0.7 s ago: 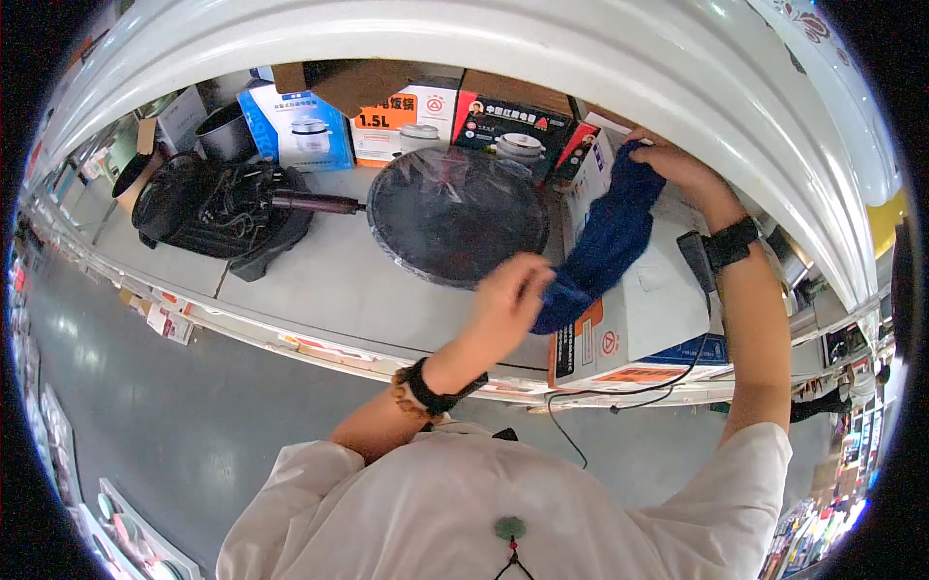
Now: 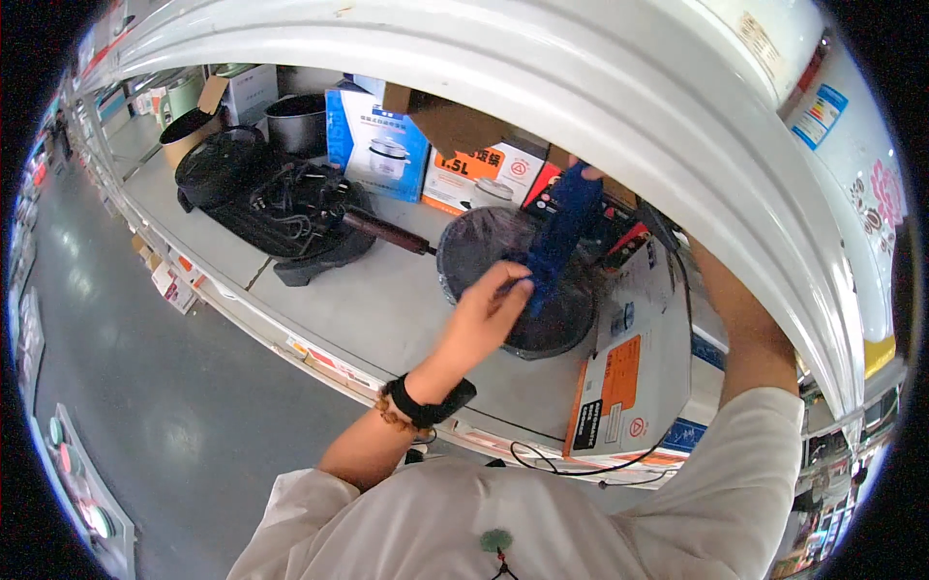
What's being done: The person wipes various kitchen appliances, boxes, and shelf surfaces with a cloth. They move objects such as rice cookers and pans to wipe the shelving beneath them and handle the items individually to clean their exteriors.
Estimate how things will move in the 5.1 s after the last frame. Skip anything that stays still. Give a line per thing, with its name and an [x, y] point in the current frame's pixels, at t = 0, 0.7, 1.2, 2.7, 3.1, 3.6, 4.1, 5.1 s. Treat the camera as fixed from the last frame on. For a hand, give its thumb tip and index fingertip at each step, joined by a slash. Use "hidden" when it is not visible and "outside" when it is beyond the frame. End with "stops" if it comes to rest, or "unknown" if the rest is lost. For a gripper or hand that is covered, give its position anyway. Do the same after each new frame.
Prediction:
dark blue cloth: [560, 236] [621, 321] [604, 297] [668, 417] [601, 437] [600, 433] [749, 447] [495, 475]
left hand: [527, 288]/[529, 276] [704, 422]/[711, 402] [649, 413]/[675, 417] [623, 398]/[632, 372] [544, 445]/[561, 437] [582, 425]/[586, 386] [629, 474]/[659, 474] [391, 378]/[395, 378]
right hand: [605, 146]/[592, 132] [621, 247]/[604, 241] [629, 199]/[615, 187] [697, 452]/[709, 444] [608, 473]/[621, 470] [597, 452]/[621, 449] [777, 419]/[798, 411] [534, 453]/[562, 425]

